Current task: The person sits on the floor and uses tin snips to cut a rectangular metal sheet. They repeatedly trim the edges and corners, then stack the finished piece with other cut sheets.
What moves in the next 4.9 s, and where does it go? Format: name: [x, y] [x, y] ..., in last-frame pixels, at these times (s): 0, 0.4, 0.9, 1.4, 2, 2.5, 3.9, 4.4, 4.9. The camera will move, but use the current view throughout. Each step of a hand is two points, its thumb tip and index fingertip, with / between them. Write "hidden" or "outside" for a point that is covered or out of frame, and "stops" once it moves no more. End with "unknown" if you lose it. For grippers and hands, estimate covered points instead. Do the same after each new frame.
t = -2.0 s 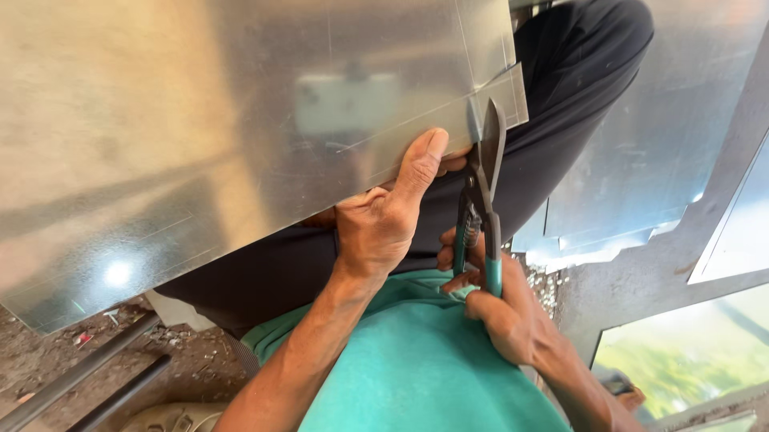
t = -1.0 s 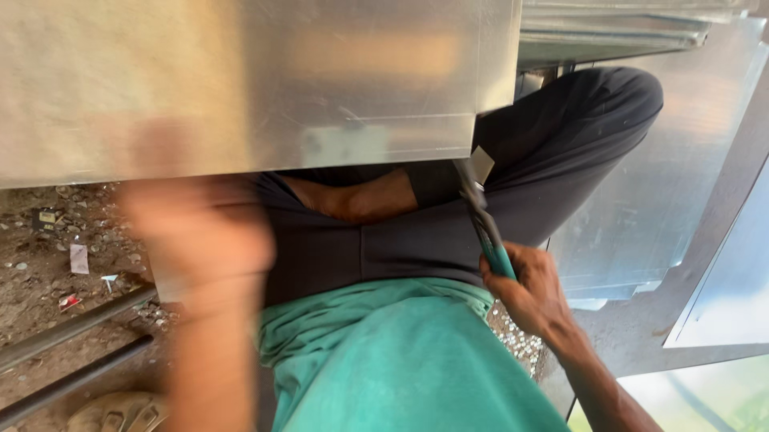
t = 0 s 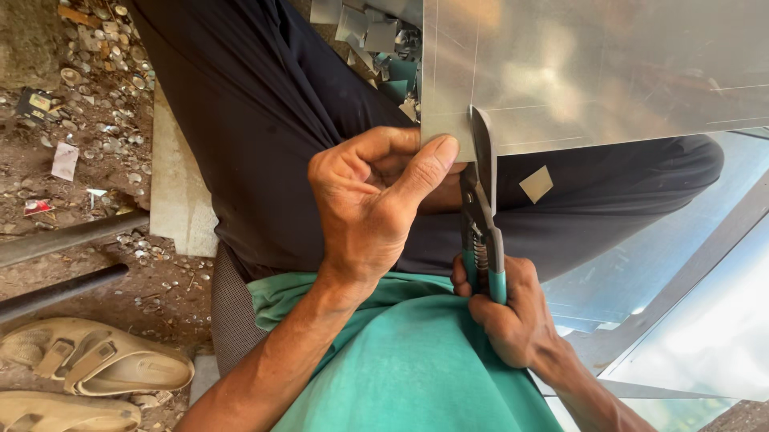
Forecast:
tin snips with green handles: [479, 214] [520, 259] [570, 243] [570, 238] [540, 245] [488, 237] [550, 241] [554, 240] [542, 241]
rectangular metal sheet: [595, 70] [619, 98] [465, 69] [476, 50] [383, 40] [640, 52] [449, 72] [482, 77] [383, 35]
left hand: [433, 161]/[433, 164] [476, 71]/[473, 131] [601, 189]/[591, 170] [610, 175]/[597, 163] [191, 95]/[251, 85] [406, 167]/[414, 158] [586, 185]/[583, 166] [606, 186]/[604, 171] [512, 198]/[473, 218]
right hand: [484, 309]/[469, 292] [540, 356]/[496, 299] [534, 327]/[516, 262] [549, 290]/[544, 273] [523, 318]/[516, 315] [503, 354]/[457, 291] [520, 336]/[500, 274] [517, 299]/[511, 292] [536, 303]/[529, 307]

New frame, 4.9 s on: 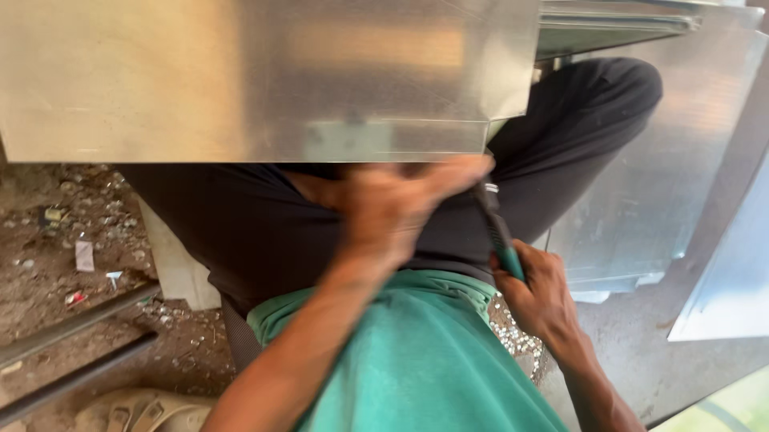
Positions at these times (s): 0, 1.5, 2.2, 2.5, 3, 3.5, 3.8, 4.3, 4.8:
tin snips with green handles: [494, 216] [456, 244] [500, 197] [514, 213] [474, 214] [486, 201] [504, 215] [511, 206] [519, 214]
rectangular metal sheet: [264, 74] [495, 64] [310, 74] [313, 61] [305, 19] [708, 151] [682, 154] [635, 173] [635, 173]
left hand: [436, 183]/[406, 211] [324, 68]/[340, 140] [498, 148]/[495, 136] [489, 133]/[483, 129] [418, 128]/[402, 89] [645, 187]/[643, 185] [639, 245]/[641, 232] [409, 122]/[429, 78] [407, 117]/[436, 93]
right hand: [503, 279]/[498, 284] [472, 318]/[451, 295] [487, 290]/[467, 256] [519, 260]/[516, 247] [487, 285]/[480, 284] [475, 282]/[470, 281] [480, 278]/[469, 277] [491, 274]/[478, 262] [490, 275]/[477, 261]

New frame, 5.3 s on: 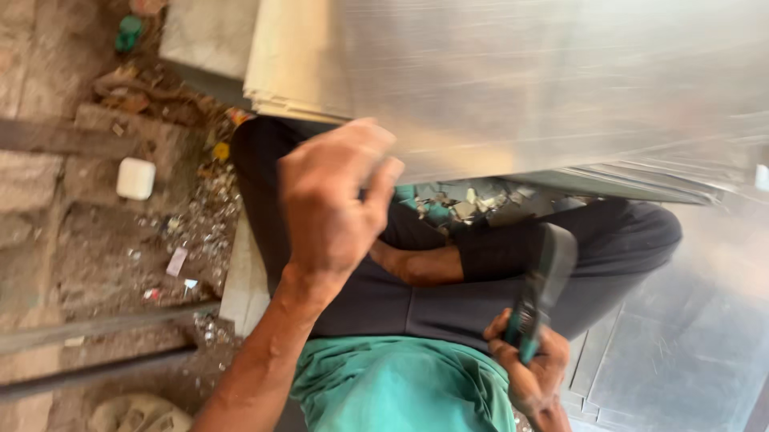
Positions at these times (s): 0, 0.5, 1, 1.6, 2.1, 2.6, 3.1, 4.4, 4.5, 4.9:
tin snips with green handles: [537, 294] [555, 321] [560, 320] [552, 322] [543, 320] [504, 308] [454, 281] [528, 312] stops
rectangular metal sheet: [553, 78] [536, 94] [536, 94] [536, 94] [536, 94] [518, 114] [482, 130] [416, 157] [428, 158] [435, 159]
left hand: [384, 173]/[370, 149] [422, 201]/[445, 182] [418, 195]/[446, 172] [467, 237]/[481, 236] [472, 258]/[482, 219] [395, 228]/[404, 230] [388, 231]/[398, 231] [529, 255]/[528, 245] stops
right hand: [501, 345]/[500, 335] [510, 370]/[503, 351] [520, 384]/[511, 364] [516, 389]/[505, 371] [514, 387]/[504, 371] [507, 391]/[488, 346] [467, 373]/[437, 312] [501, 389]/[488, 335] [502, 388]/[490, 335] [506, 368]/[495, 358]

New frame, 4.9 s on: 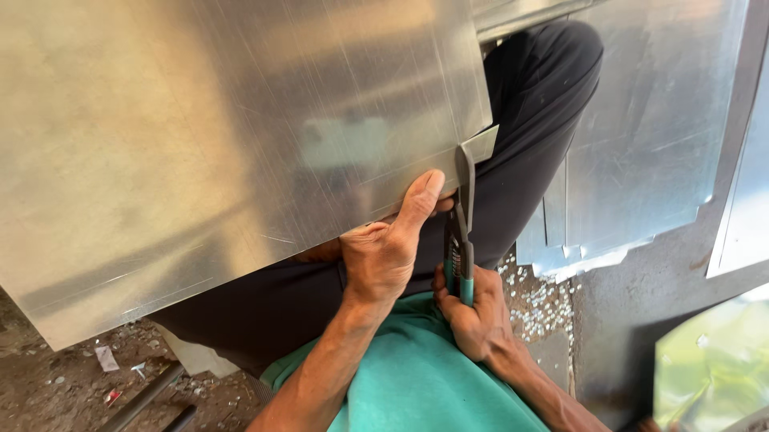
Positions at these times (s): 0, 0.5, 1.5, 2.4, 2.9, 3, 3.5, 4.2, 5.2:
tin snips with green handles: [461, 228] [453, 222] [391, 241] [467, 207] [479, 201] [479, 209] [461, 205] [479, 238] [500, 207]
rectangular metal sheet: [240, 132] [188, 117] [354, 66] [236, 134] [236, 131] [219, 134] [154, 128] [170, 82] [170, 82]
left hand: [427, 188]/[424, 171] [312, 215]/[308, 179] [282, 240]/[290, 227] [433, 161]/[429, 147] [437, 167]/[433, 154] [426, 155]/[420, 144] [389, 206]/[364, 160] [380, 144]/[355, 158] [462, 109]/[462, 68]
right hand: [460, 297]/[447, 291] [483, 293]/[476, 293] [427, 333]/[404, 308] [477, 310]/[445, 257] [484, 273]/[471, 268] [505, 267]/[501, 257] [482, 278]/[477, 275] [467, 310]/[453, 293] [471, 281]/[457, 262]

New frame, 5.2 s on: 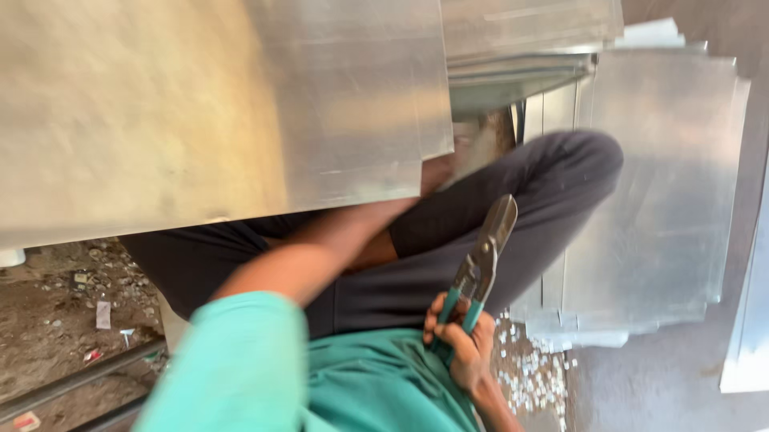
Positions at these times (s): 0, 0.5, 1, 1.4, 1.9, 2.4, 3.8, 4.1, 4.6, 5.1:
tin snips with green handles: [479, 264] [466, 252] [455, 283] [374, 290] [359, 268] [372, 265] [451, 254] [430, 257] [366, 283] [334, 259]
rectangular metal sheet: [222, 106] [222, 106] [192, 130] [407, 43] [395, 90] [390, 98] [223, 149] [193, 140] [355, 105] [308, 113]
left hand: [462, 171]/[466, 137] [392, 196]/[376, 168] outside [224, 229]/[242, 214] [234, 243]/[246, 239] [168, 151]/[201, 216] [378, 180]/[379, 182] [248, 198]/[257, 193] [236, 236]/[243, 229] [228, 230]/[235, 224]
right hand: [441, 331]/[431, 310] [443, 325]/[431, 307] [435, 337]/[424, 326] [398, 368]/[370, 332] [383, 363]/[360, 305] [388, 333]/[390, 333] [470, 316]/[468, 308] [456, 325]/[454, 326] [383, 383]/[359, 332] [350, 352]/[333, 323]

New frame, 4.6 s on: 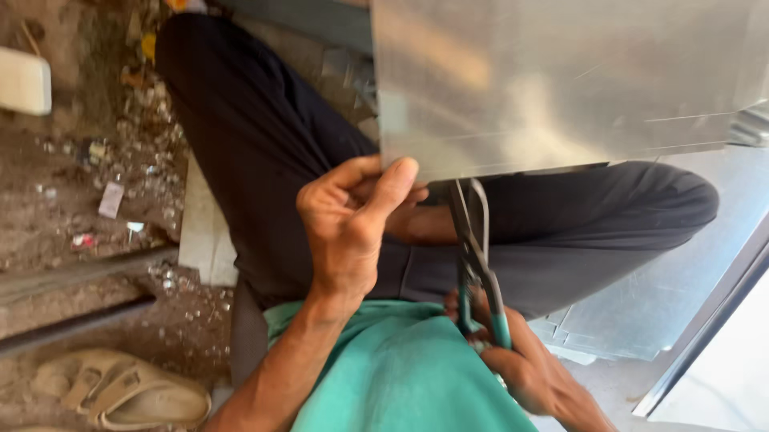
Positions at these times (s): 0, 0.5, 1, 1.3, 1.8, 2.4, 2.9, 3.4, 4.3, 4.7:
tin snips with green handles: [476, 262] [459, 231] [496, 261] [535, 258] [538, 238] [536, 267] [502, 308] [507, 249] [485, 241] [459, 222]
rectangular metal sheet: [565, 82] [553, 78] [571, 72] [391, 66] [416, 75] [363, 32] [613, 155] [699, 232] [662, 257] [662, 257]
rectangular metal sheet: [707, 24] [707, 24] [707, 24] [707, 24] [707, 24] [707, 24] [707, 24] [707, 24] [602, 5] [573, 38]
left hand: [401, 184]/[403, 177] [412, 177]/[414, 172] [429, 71]/[421, 150] [539, 183]/[538, 174] [562, 184]/[562, 175] [534, 203]/[523, 189] [565, 290]/[563, 285] [660, 298]/[655, 283] [402, 138]/[408, 137] [400, 153]/[409, 148]
right hand: [489, 364]/[452, 306] [469, 328]/[443, 294] [520, 346]/[486, 310] [513, 345]/[492, 285] [514, 318]/[498, 293] [523, 304]/[511, 304] [500, 319]/[494, 304] [491, 307]/[490, 290] [494, 335]/[462, 285] [472, 321]/[434, 258]

